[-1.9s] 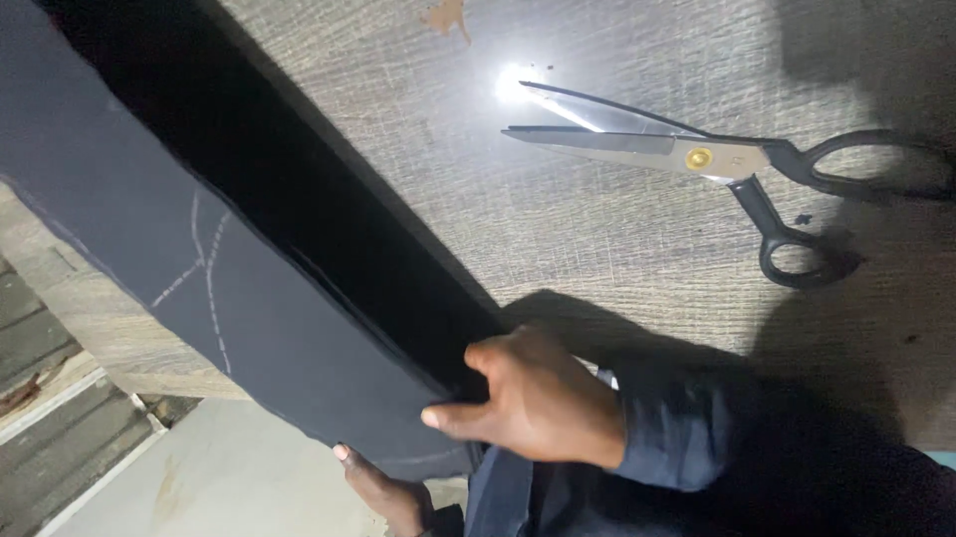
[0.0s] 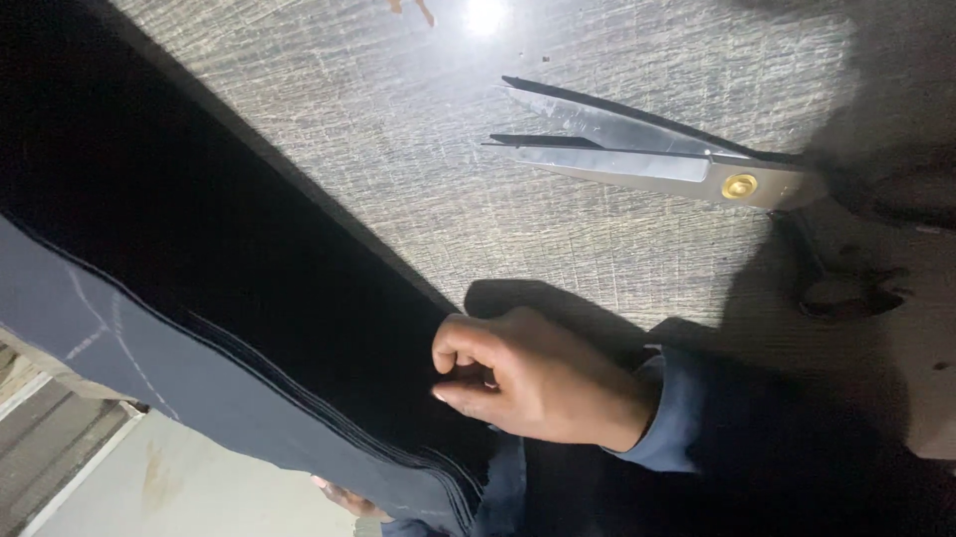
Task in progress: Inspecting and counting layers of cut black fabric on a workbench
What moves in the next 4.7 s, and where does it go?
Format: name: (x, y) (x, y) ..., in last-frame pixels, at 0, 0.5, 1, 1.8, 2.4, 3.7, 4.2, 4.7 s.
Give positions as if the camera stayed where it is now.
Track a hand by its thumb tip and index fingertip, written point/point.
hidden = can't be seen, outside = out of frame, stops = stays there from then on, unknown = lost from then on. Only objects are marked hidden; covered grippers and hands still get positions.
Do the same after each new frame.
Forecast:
stack of chalk-marked black fabric pieces: hidden hidden (128, 304) (24, 467) (2, 416) hidden outside (4, 445)
right hand: (446, 396)/(457, 379) (420, 397)/(444, 412) (389, 489)/(474, 466) outside outside outside outside outside

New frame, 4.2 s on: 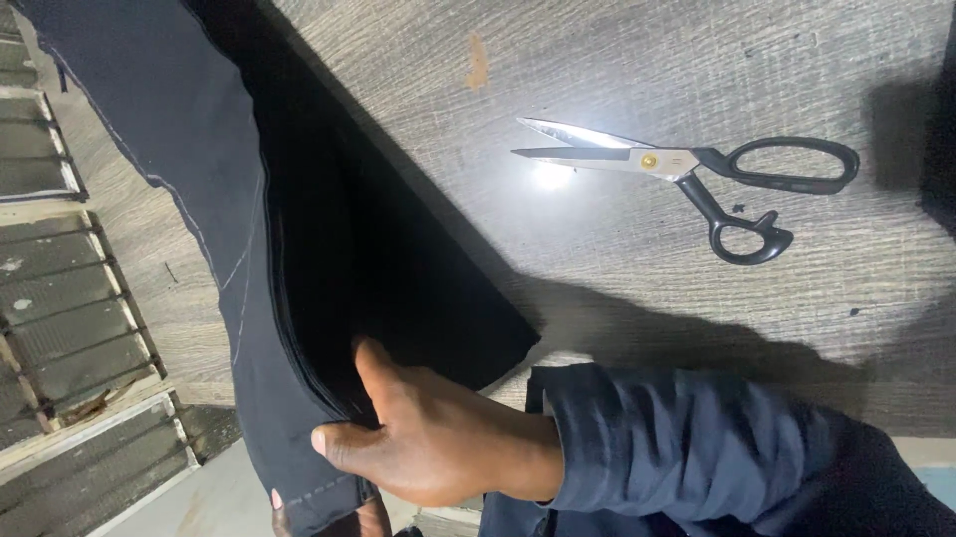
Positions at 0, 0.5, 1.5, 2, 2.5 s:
stack of chalk-marked black fabric pieces: (239, 239) (254, 233) (281, 233) (291, 228) (296, 222)
right hand: (320, 432)/(355, 393) (350, 425)/(379, 373) (413, 373)/(399, 322) (424, 361)/(424, 337) (446, 343)/(442, 323)

